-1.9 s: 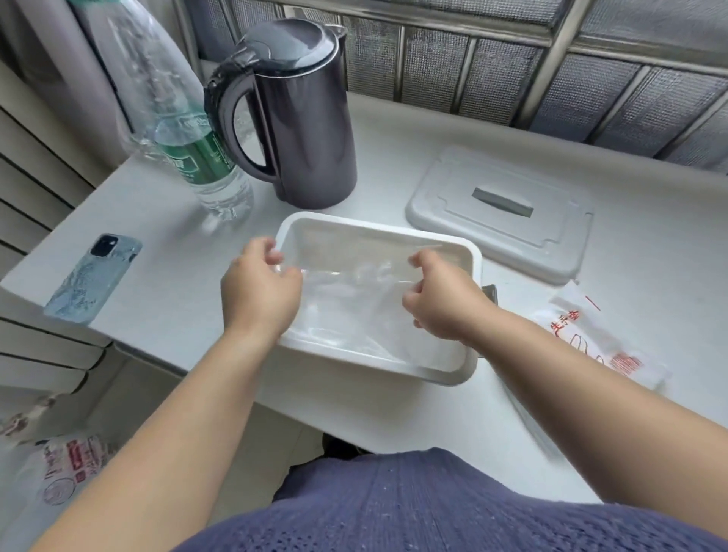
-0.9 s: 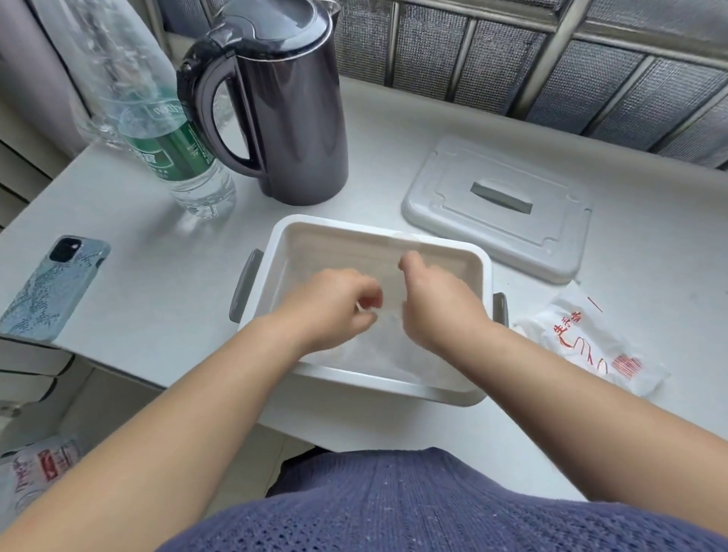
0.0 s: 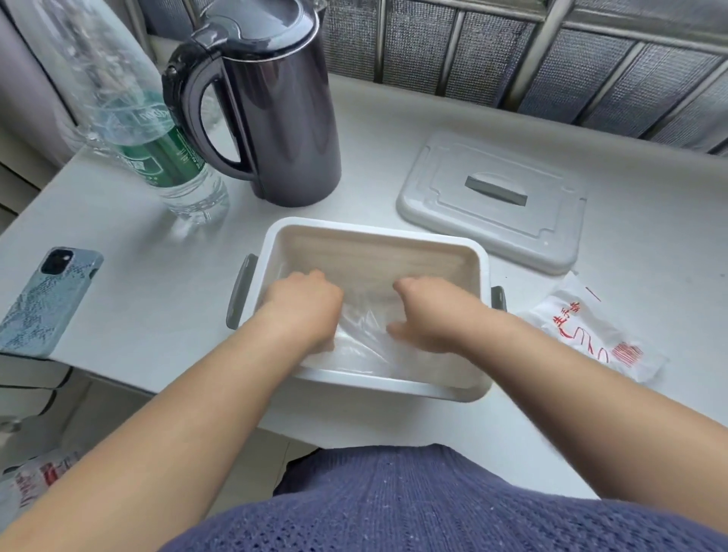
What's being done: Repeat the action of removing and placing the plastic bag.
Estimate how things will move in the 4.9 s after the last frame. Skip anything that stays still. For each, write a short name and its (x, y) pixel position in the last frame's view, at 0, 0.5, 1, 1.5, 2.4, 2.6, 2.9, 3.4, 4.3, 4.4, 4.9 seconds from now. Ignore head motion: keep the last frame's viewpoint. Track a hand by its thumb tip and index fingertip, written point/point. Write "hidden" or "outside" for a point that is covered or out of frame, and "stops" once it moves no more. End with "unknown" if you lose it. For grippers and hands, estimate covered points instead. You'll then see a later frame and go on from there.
white plastic packet with red print: (589, 333) (571, 369) (567, 353) (603, 337) (609, 337) (608, 328) (629, 330) (603, 327) (603, 316) stops
thin clear plastic bag: (366, 333) (327, 314) (327, 314) (327, 314) (327, 314) (327, 314) (327, 314) (327, 314) (327, 314) (327, 314) hidden
thin clear plastic bag: hidden hidden hidden (576, 357) (579, 340) (570, 337) (576, 343) (575, 345) (494, 277) (451, 283) (360, 275)
left hand: (324, 328)/(328, 297) (536, 306)/(530, 277) (532, 386)/(521, 394) (542, 344)/(549, 345) (556, 322)/(566, 327) (561, 338)/(557, 336) (575, 348)/(566, 352) (532, 320)/(553, 327) (389, 260)/(419, 260) (350, 271)/(372, 268) (333, 244)/(340, 243)
right hand: (392, 318)/(395, 290) (544, 330)/(557, 288) (572, 349)/(568, 366) (582, 335)/(583, 345) (574, 348)/(566, 344) (578, 335)/(580, 321) (576, 336)/(576, 338) (566, 353)/(541, 349) (536, 279)/(526, 271) (489, 289)/(513, 264) (401, 253)/(439, 203)

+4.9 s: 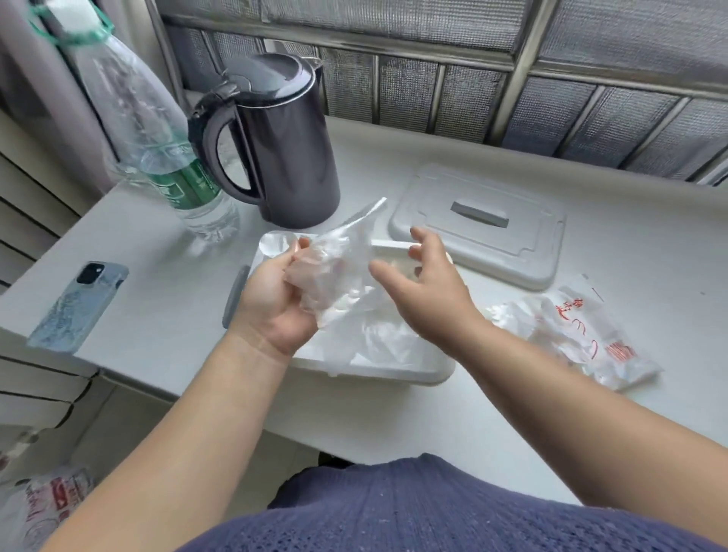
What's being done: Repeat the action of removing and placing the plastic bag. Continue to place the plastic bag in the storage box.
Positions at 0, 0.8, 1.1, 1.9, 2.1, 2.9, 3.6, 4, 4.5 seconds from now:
thin clear plastic bag: (336, 273) (326, 277) (326, 282) (327, 283) (354, 316) (338, 329) (384, 332) stops
left hand: (318, 251)/(320, 248) (340, 267)/(318, 243) (267, 246)/(249, 217) (282, 225)/(286, 207) (342, 305)/(350, 278) (318, 347)/(330, 314) (401, 279)/(388, 259) (550, 366)/(534, 333) (513, 347)/(513, 353)
right hand: (372, 256)/(410, 217) (330, 231)/(324, 241) (380, 238)/(372, 253) (375, 265)/(377, 269) (389, 273)/(381, 282) (363, 347)/(370, 314) (445, 265)/(440, 260) (556, 354)/(565, 329) (563, 338)/(576, 352)

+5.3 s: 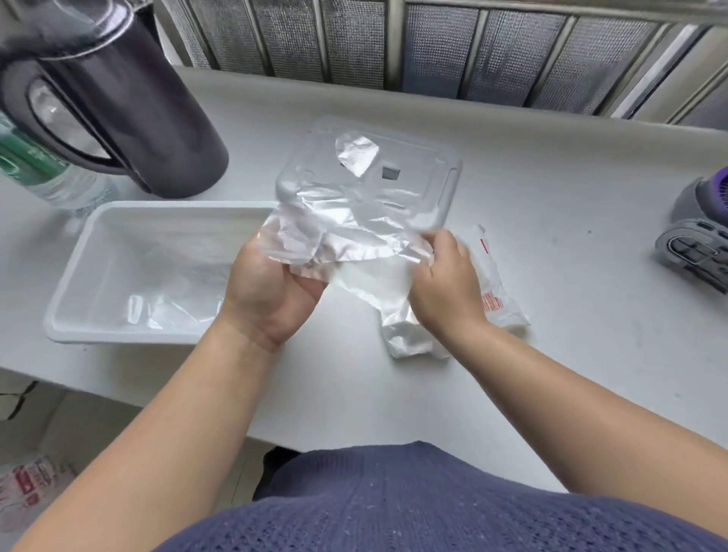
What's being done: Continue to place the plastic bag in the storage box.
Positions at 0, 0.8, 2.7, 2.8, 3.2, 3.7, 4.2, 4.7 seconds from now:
white plastic packet with red print: (478, 294) (395, 280) stops
thin clear plastic bag: (341, 222) (48, 257) (189, 280) (186, 275) (191, 273) (192, 304) stops
left hand: (322, 216)/(312, 199) (79, 206)/(140, 210) (168, 286)/(198, 264) (169, 270)/(200, 243) (186, 257)/(202, 233) (194, 322)/(228, 293) (180, 315)/(196, 289) (261, 219)/(251, 205)
right hand: (413, 246)/(409, 238) (127, 212)/(111, 225) (248, 265)/(244, 253) (245, 274)/(234, 257) (237, 257)/(249, 250) (214, 303)/(227, 289) (231, 294)/(241, 268) (360, 231)/(353, 212)

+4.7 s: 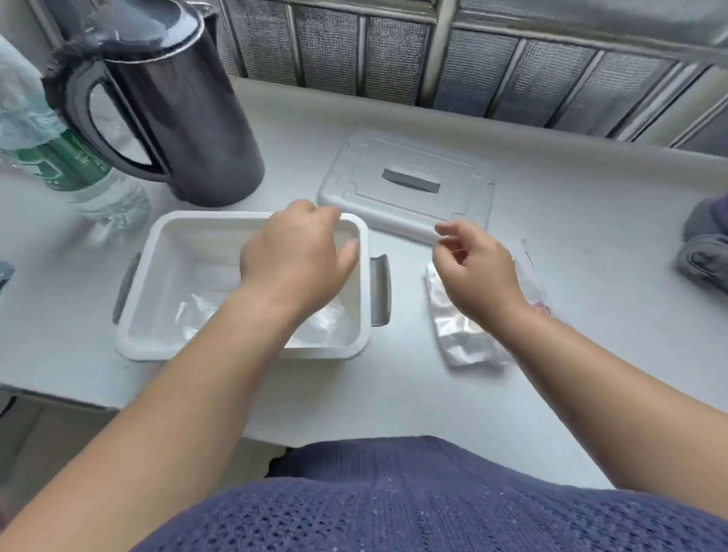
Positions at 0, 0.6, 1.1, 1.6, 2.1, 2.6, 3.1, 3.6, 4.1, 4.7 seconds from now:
white plastic packet with red print: (483, 324) (515, 297) (520, 296) (538, 291) (541, 289) (535, 290) (516, 289) (530, 303) (514, 300) (514, 300)
thin clear plastic bag: hidden hidden (476, 314) (486, 283) (489, 287) (496, 296) (488, 291) (495, 266) (333, 237) (126, 246)
left hand: (356, 233)/(337, 218) (468, 348)/(447, 315) (438, 321)/(451, 329) (450, 295)/(456, 297) (463, 304)/(466, 306) (476, 306)/(477, 302) (428, 287)/(446, 291) (426, 229)/(443, 230) (281, 224)/(296, 209) (157, 238)/(150, 233)
right hand: (442, 245)/(430, 226) (483, 320)/(489, 285) (507, 311)/(503, 317) (475, 305)/(473, 286) (472, 293)/(471, 295) (482, 294)/(490, 317) (505, 302)/(492, 297) (491, 290)/(477, 279) (351, 244)/(359, 251) (205, 239)/(199, 235)

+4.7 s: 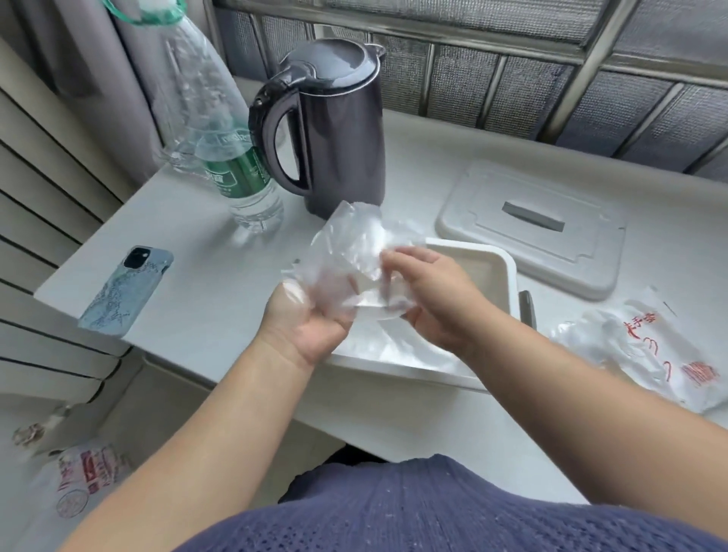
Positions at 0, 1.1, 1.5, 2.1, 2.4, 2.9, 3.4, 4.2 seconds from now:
white plastic packet with red print: (643, 347) (643, 347) (643, 347) (643, 347) (643, 347) (643, 347) (643, 347) (666, 360)
thin clear plastic bag: (347, 262) (379, 275) (370, 272) (401, 327) (390, 335) (399, 338) (378, 326) (378, 326)
thin clear plastic bag: hidden hidden hidden hidden hidden hidden (569, 381) (611, 364)
left hand: (346, 254)/(343, 248) (387, 252)/(395, 247) (285, 199)/(272, 178) (375, 352)/(393, 304) (371, 360)/(380, 322) (390, 316)/(371, 308) (583, 321)/(556, 281) (583, 362)/(589, 372)
right hand: (374, 258)/(372, 254) (385, 235)/(370, 238) (432, 260)/(423, 267) (445, 291)/(440, 271) (393, 335)/(407, 309) (420, 295)/(422, 287) (607, 332)/(600, 312) (607, 392)/(601, 346)

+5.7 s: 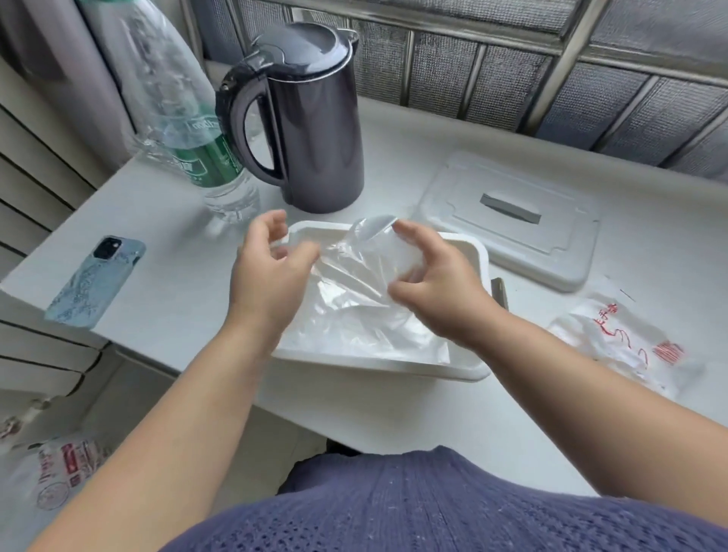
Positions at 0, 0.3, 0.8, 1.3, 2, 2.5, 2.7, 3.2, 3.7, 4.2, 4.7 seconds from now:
white plastic packet with red print: (623, 341) (623, 341) (623, 341) (623, 341) (623, 341) (623, 341) (624, 365) (615, 369) (609, 364) (603, 363) (622, 358)
thin clear plastic bag: (355, 285) (342, 276) (359, 311) (382, 326) (382, 326) (350, 317) stops
thin clear plastic bag: hidden hidden hidden hidden hidden hidden hidden (582, 372) (575, 362) (566, 361) (600, 344)
left hand: (321, 237)/(295, 210) (337, 249)/(342, 246) (342, 232)/(339, 197) (352, 353)/(364, 298) (367, 341)/(371, 299) (542, 322)/(538, 289) (632, 373)/(619, 347) (572, 387)/(565, 377) (543, 352)/(552, 368) (557, 383)/(543, 380) (557, 333)/(575, 342)
right hand: (396, 284)/(385, 216) (369, 287)/(354, 214) (404, 311)/(405, 258) (418, 327)/(424, 275) (402, 326)/(403, 295) (561, 291)/(551, 273) (601, 349)/(605, 317) (610, 382)/(629, 394) (600, 374)/(597, 379) (595, 375)/(594, 384) (593, 363)/(597, 350)

